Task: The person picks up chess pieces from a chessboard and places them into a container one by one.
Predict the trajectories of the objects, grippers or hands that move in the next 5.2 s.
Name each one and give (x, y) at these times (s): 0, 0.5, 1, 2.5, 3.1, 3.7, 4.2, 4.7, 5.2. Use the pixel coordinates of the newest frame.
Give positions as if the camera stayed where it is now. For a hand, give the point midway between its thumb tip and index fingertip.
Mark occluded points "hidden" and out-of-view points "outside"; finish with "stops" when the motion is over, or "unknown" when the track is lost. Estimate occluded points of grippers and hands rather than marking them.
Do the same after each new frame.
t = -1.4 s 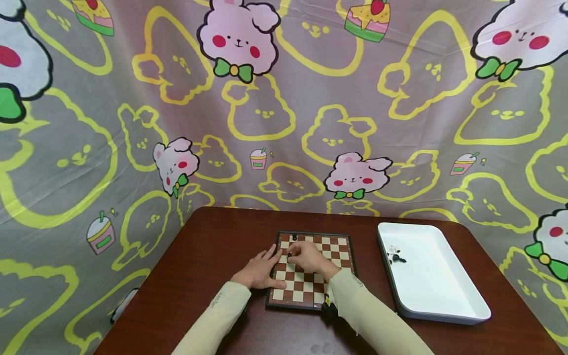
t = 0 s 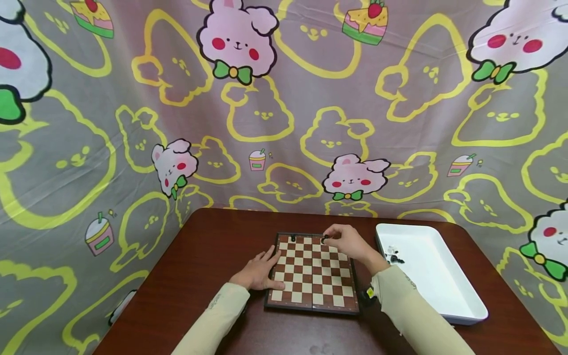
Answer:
black chess piece: (324, 240) (351, 235) (380, 232) hidden (434, 250) stops
right hand: (324, 240) (351, 233) (378, 232) (390, 238) (350, 235) (313, 239) (298, 236) (294, 236) (292, 238)

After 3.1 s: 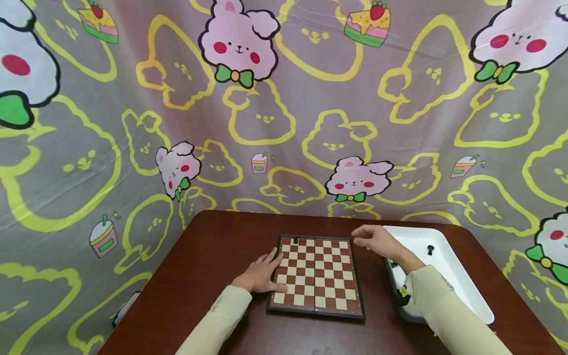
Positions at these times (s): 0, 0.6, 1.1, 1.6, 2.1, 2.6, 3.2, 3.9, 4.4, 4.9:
black chess piece: (296, 241) (296, 241) (296, 241) (296, 240) (295, 239) (296, 240) (308, 238) (361, 234) (395, 237) (406, 257)
right hand: (352, 238) (315, 242) (300, 238) (296, 238) (294, 240) (294, 242) (307, 239) (361, 234) (396, 236) (405, 245)

